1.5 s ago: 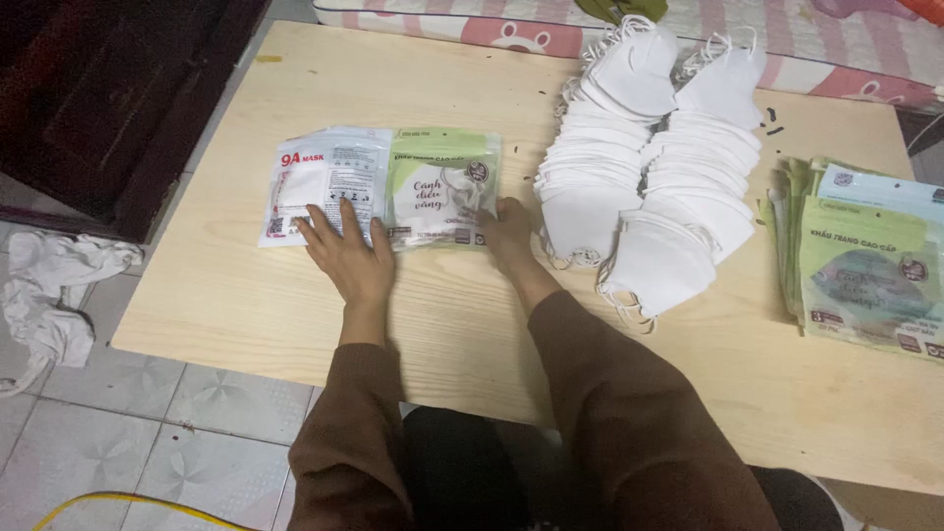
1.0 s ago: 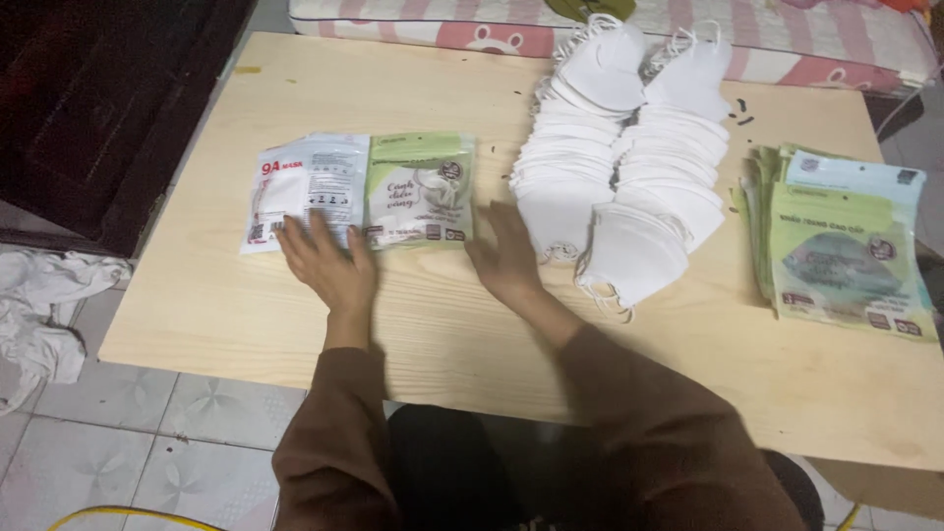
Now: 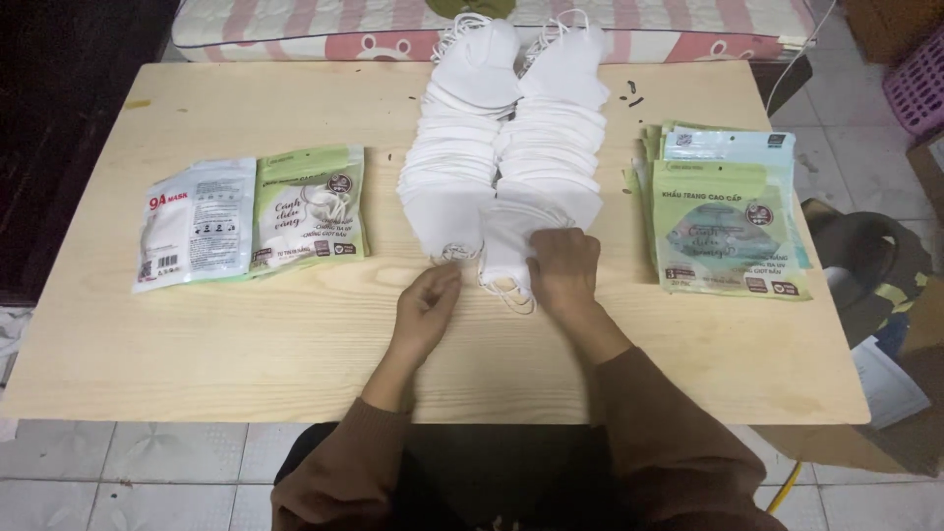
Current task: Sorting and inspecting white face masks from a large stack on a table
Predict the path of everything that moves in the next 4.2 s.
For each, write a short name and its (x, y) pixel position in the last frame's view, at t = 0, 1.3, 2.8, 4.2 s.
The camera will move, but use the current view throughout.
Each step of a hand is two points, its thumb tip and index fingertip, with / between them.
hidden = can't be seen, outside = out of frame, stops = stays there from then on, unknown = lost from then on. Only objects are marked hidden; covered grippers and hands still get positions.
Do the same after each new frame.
white face mask: hidden hidden (518, 231) (495, 293)
left hand: (456, 283)/(457, 265) (463, 276)/(465, 262) (455, 274)/(472, 271) (443, 265)/(448, 256)
right hand: (532, 257)/(532, 237) (550, 237)/(557, 233) (536, 244)/(546, 231) (517, 267)/(517, 262)

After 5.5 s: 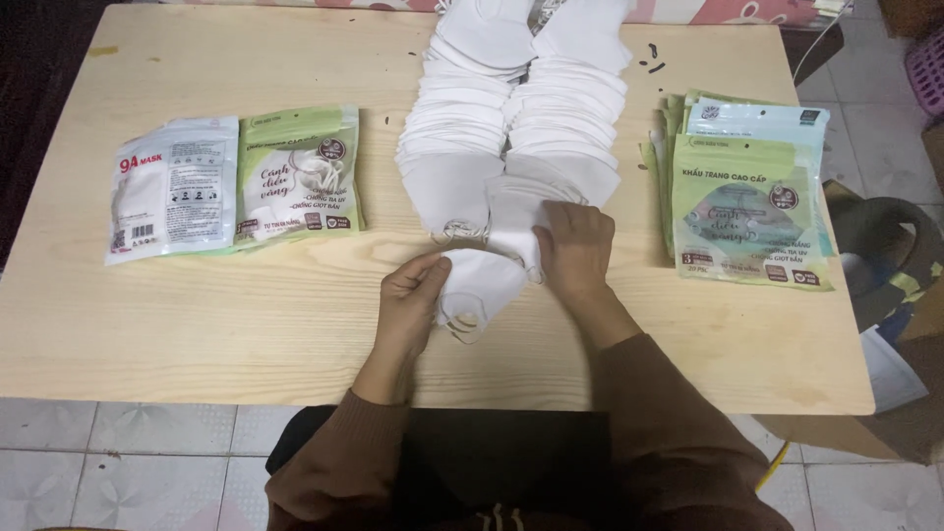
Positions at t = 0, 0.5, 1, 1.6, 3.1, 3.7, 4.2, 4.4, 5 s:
white face mask: (524, 218) (538, 226) (491, 292) hidden hidden hidden hidden hidden hidden
white face mask: hidden hidden hidden (524, 211) (495, 283) (485, 286) hidden hidden hidden
left hand: (444, 262)/(445, 252) (435, 257)/(436, 248) (448, 260)/(456, 252) (447, 264)/(448, 253) (445, 261)/(447, 252) (467, 261)/(463, 249) (452, 265)/(451, 253) stops
right hand: (539, 228)/(547, 206) (590, 216)/(586, 202) (493, 263)/(496, 267) (519, 238)/(520, 233) (496, 252)/(505, 251) (488, 254)/(498, 263) (542, 228)/(548, 206) (546, 226)/(551, 207) (552, 230)/(555, 202)

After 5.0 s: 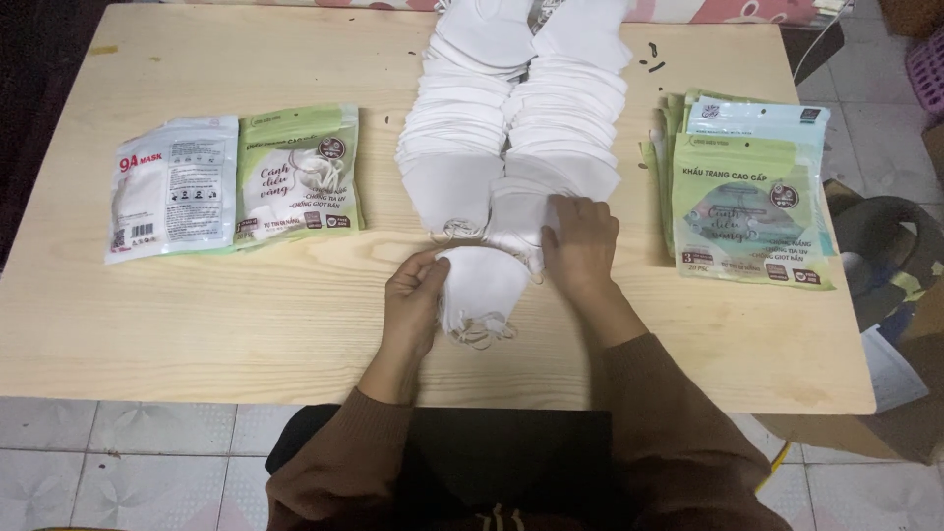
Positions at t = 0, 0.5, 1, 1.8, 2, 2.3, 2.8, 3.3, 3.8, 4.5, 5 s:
white face mask: (522, 215) (522, 217) (493, 275) (484, 286) (486, 286) hidden hidden hidden hidden hidden hidden
white face mask: hidden hidden hidden hidden hidden (510, 219) (510, 231) (510, 234) (543, 218) (546, 264) (490, 290)
right hand: (551, 229)/(554, 201) (565, 235)/(560, 224) (516, 253)/(511, 245) (502, 263)/(503, 260) (502, 263)/(502, 260) (520, 239)/(531, 217) (528, 239)/(539, 225) (530, 247)/(534, 229) (586, 210)/(586, 194) (591, 221)/(597, 211) (500, 261)/(503, 254)

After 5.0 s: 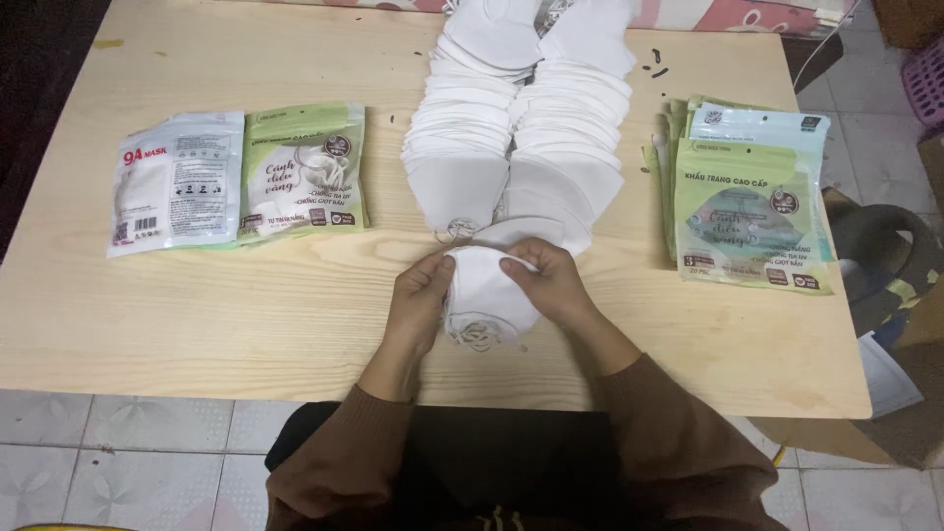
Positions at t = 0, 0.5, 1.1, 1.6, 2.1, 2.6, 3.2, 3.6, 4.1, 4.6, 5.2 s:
white face mask: (519, 232) (519, 232) (507, 240) (502, 272) hidden hidden hidden hidden hidden hidden hidden
white face mask: hidden hidden hidden hidden (532, 228) (531, 234) (527, 259) (496, 288) hidden hidden hidden
white face mask: hidden hidden hidden hidden hidden hidden hidden hidden (528, 221) (527, 238) (502, 286)
left hand: (451, 254)/(461, 244) (472, 269)/(470, 243) (452, 266)/(448, 235) (445, 257)/(455, 248) (455, 263)/(456, 258) (451, 258)/(456, 255) stops
right hand: (503, 261)/(506, 254) (503, 261)/(504, 256) (524, 237)/(529, 224) (514, 245)/(513, 232) (557, 228)/(568, 210) (561, 229)/(563, 216) (548, 233)/(551, 220) (516, 264)/(518, 255) (537, 239)/(540, 222) (547, 234)/(558, 224) (512, 269)/(514, 257)

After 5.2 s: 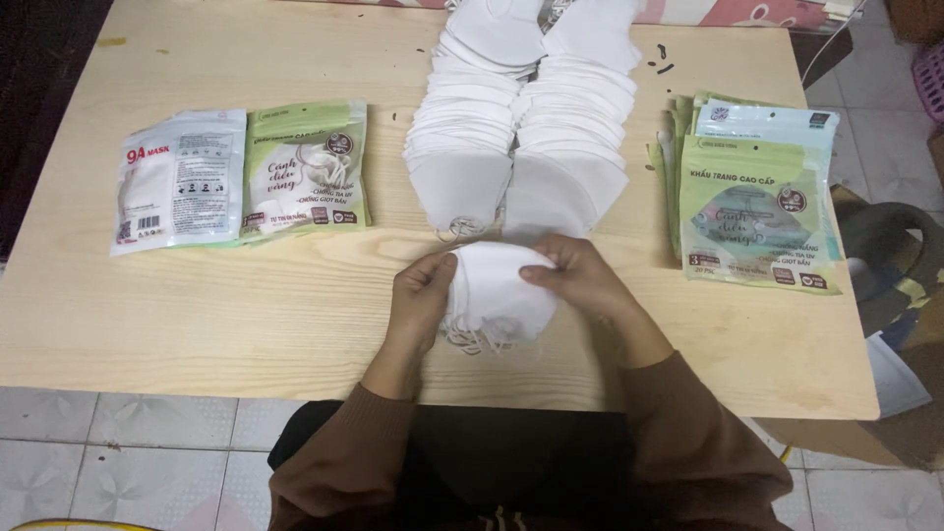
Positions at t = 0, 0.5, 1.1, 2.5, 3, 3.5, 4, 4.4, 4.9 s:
white face mask: hidden hidden (533, 232) (497, 291) hidden hidden hidden hidden hidden
white face mask: hidden hidden hidden (546, 200) (541, 210) (525, 270) (497, 283) (501, 285) hidden
left hand: (454, 257)/(461, 251) (461, 260)/(465, 253) (458, 262)/(460, 256) (455, 262)/(458, 258) (456, 261)/(460, 255) (454, 258)/(458, 250) (454, 256)/(451, 231) (462, 270)/(452, 238) (473, 272)/(477, 253)
right hand: (515, 270)/(518, 258) (510, 276)/(515, 266) (548, 224)/(556, 218) (565, 224)/(583, 196) (557, 221)/(563, 217) (545, 246)/(549, 235) (518, 263)/(521, 258) (520, 259)/(525, 255) (537, 235)/(552, 219)

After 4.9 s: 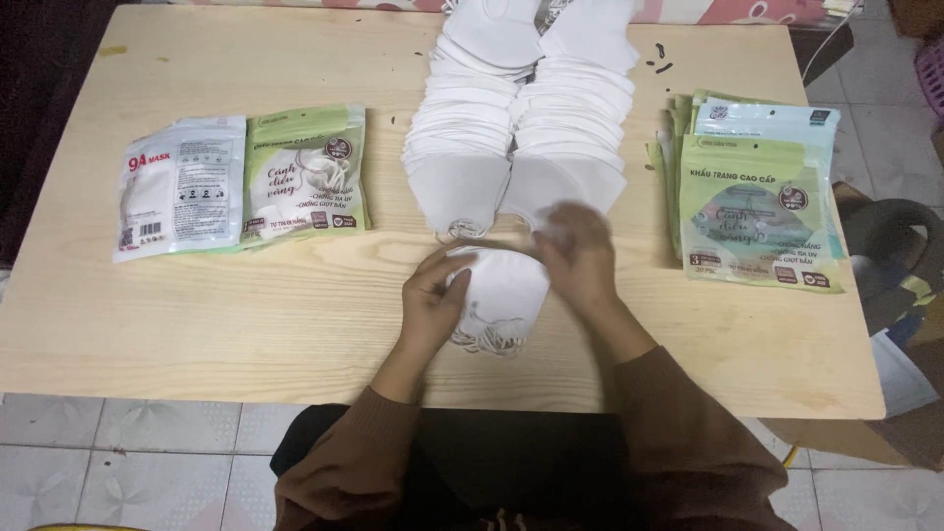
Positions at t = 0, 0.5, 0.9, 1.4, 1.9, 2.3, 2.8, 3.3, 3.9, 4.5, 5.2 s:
small bunch of white face masks: (500, 296) (498, 294) (492, 295) (491, 292) (491, 292) (482, 299) (482, 296) (478, 291) (493, 303) (488, 290) (490, 290)
white face mask: (558, 192) (561, 201) (504, 281) hidden hidden hidden hidden hidden hidden hidden hidden
white face mask: hidden hidden hidden (569, 192) (569, 189) (523, 258) (506, 278) (547, 310) (508, 307) hidden hidden
white face mask: hidden hidden hidden hidden hidden hidden hidden hidden (569, 190) (569, 191) (517, 231)
left hand: (471, 272)/(474, 253) (467, 271)/(475, 261) (454, 254)/(465, 252) (460, 257)/(463, 255) (462, 259)/(459, 262) (456, 258)/(461, 258) (454, 258)/(460, 258) (461, 261)/(466, 263) (470, 265)/(477, 264) (450, 252)/(458, 255) (463, 239)/(470, 237)
right hand: (535, 235)/(550, 218) (592, 208)/(594, 203) (526, 261)/(528, 238) (497, 202)/(501, 177) (487, 182)/(490, 153) (560, 229)/(566, 199) (549, 287)/(528, 242) (537, 272)/(541, 263) (485, 278)/(491, 269) (470, 185)/(473, 162) (538, 225)/(545, 206)

